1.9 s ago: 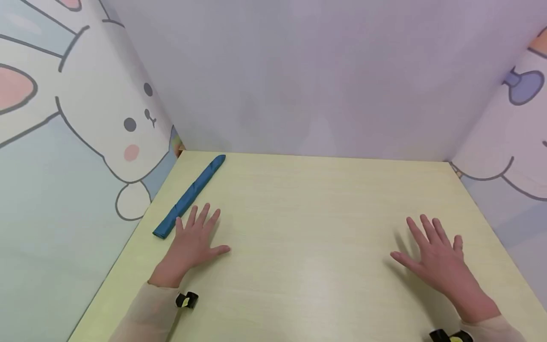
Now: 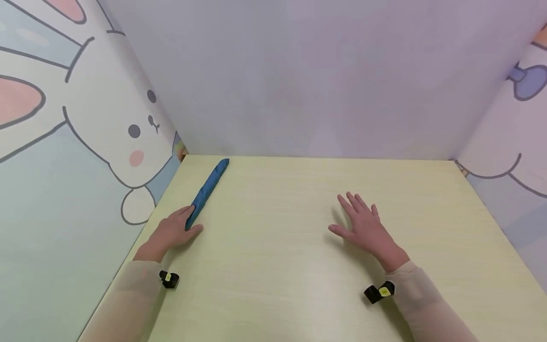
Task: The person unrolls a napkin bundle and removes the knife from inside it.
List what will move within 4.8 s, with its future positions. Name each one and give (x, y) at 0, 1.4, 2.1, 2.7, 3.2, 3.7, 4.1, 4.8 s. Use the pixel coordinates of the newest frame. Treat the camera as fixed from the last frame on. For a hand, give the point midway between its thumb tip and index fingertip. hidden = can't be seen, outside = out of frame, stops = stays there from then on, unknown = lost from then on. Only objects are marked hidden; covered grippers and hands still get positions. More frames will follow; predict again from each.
blue cloth napkin bundle: (203, 196) (233, 208) (245, 210) (244, 210) (245, 209) (256, 209) (276, 212) (307, 214)
left hand: (193, 218) (223, 231) (237, 234) (232, 244) (235, 244) unknown

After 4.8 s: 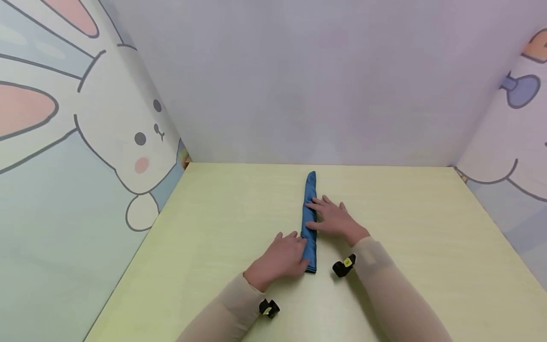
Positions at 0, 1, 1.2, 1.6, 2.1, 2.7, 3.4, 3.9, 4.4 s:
left hand: (309, 253) (312, 253) (312, 250) (312, 249) (310, 246) (315, 238) unknown
right hand: (307, 215) (309, 214) (309, 212) (308, 211) (312, 211) (320, 235) (317, 240) stops

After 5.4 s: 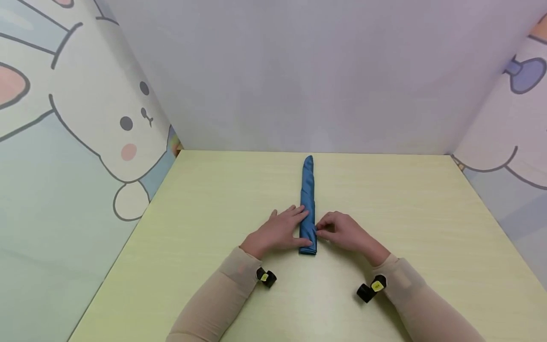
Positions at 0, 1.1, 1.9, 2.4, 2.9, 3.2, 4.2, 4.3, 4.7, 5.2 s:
right hand: (317, 235) (317, 231) (326, 242) (330, 245) (320, 240) (311, 238) (308, 231) (306, 232) stops

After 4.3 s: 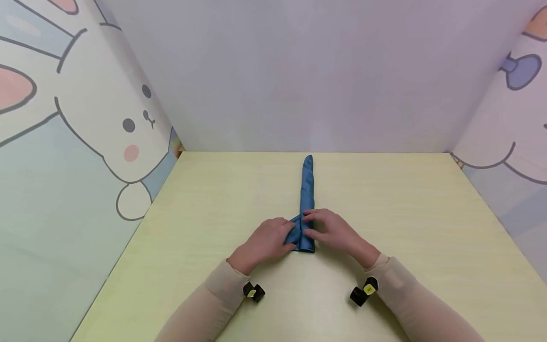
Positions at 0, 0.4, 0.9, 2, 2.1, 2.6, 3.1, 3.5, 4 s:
left hand: (296, 237) (289, 242) (281, 244) (292, 237) unknown

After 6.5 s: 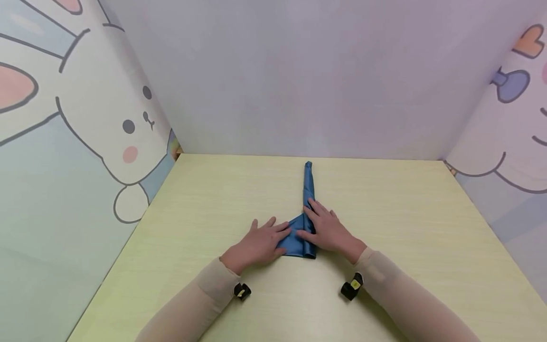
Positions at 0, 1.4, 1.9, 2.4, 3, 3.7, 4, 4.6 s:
left hand: (290, 244) (279, 244) (276, 243) unknown

